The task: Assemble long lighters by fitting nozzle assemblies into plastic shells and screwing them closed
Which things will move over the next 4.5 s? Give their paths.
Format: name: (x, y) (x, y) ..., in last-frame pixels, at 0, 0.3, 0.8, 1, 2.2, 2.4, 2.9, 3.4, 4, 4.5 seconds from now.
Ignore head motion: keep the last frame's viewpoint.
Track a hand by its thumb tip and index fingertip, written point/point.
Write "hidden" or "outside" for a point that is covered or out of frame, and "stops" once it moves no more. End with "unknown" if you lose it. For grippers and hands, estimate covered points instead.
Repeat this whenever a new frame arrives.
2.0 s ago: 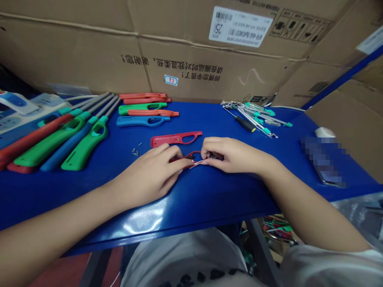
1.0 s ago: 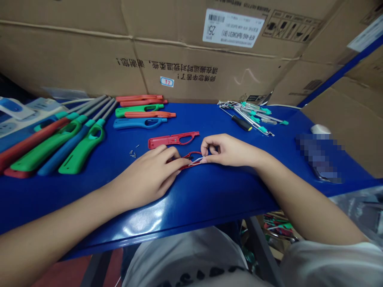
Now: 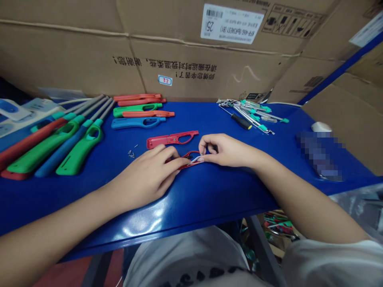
right hand: (198, 161)/(201, 155) (199, 163)/(204, 156) (204, 159)/(207, 153) (204, 165)/(207, 158) (207, 161)/(204, 164) (206, 160)/(205, 163) (207, 161)/(205, 163) (207, 160)/(206, 164) (208, 157)/(207, 161) (205, 158)/(205, 162)

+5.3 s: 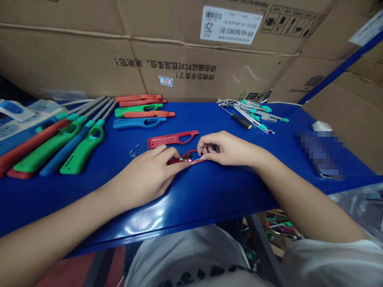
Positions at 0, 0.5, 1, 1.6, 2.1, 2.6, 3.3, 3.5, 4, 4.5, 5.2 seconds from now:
left hand: (178, 170)/(192, 164) (171, 174)/(191, 163) (170, 175)/(186, 165) (170, 173)/(189, 165) (171, 172)/(189, 165) (174, 170)/(189, 164) (178, 172)/(196, 167) stops

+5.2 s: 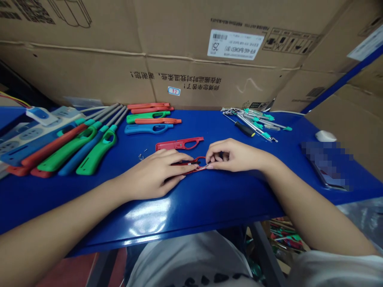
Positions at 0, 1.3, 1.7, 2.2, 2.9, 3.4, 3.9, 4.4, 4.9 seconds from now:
red lighter shell half: (192, 166) (194, 165) (193, 163) (191, 163) (191, 163) (187, 168) (185, 168) stops
metal nozzle tube with teal tip and hose: hidden (232, 158) (232, 158) (232, 158) (232, 158) (230, 157) (227, 156) (225, 156) (224, 156)
teal plastic trigger: hidden (263, 120) (266, 117) (218, 147) (212, 147) (200, 160) (197, 163) stops
left hand: (184, 175)/(200, 170) (184, 173)/(197, 164) (183, 170)/(193, 163) stops
right hand: (208, 169)/(208, 167) (258, 127)/(258, 125) (255, 122)/(255, 122) (218, 152)/(215, 148) (217, 149)/(219, 150) (209, 159)/(208, 163) (206, 162)/(203, 167) stops

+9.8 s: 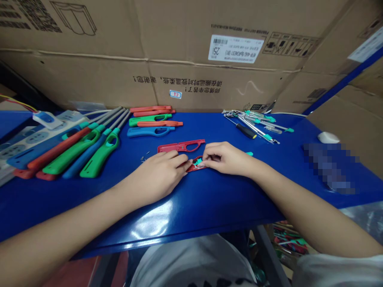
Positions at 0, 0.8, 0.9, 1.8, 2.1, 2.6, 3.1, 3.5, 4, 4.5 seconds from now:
red lighter shell half: (191, 167) (191, 164) (192, 164) (190, 163) (190, 163) (189, 164) (180, 164) (187, 166) (191, 166) (188, 159)
clear fuel tank: hidden hidden hidden hidden (259, 123) (229, 121) (179, 157) (177, 159) (181, 163) (180, 165)
left hand: (187, 174)/(192, 167) (182, 171)/(190, 164) (181, 171)/(190, 164) (181, 169)/(189, 163) (183, 166)/(183, 168) (186, 168)/(186, 171) (190, 161)/(195, 161) (188, 160)/(188, 163) (191, 167)/(193, 165) (190, 167)/(191, 167)
right hand: (200, 165)/(206, 167) (258, 121)/(252, 121) (255, 122)/(248, 120) (255, 128)/(257, 128) (253, 128)/(256, 128) (230, 123)/(234, 125) (191, 164)/(194, 161) (204, 172)/(201, 167) (201, 168)/(202, 167) (198, 168)/(198, 166)

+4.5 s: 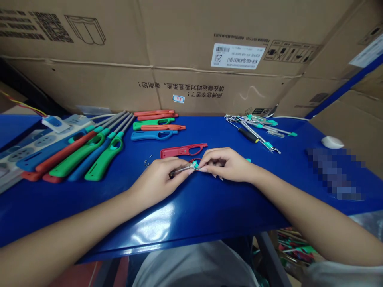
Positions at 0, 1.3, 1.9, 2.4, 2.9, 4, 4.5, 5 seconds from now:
right hand: (201, 172)/(200, 170) (200, 167)/(202, 169) (200, 167)/(202, 169) (199, 167)/(200, 170) (197, 166)/(199, 169) (198, 164)/(202, 166) (196, 164)/(202, 165) (198, 160)/(199, 162)

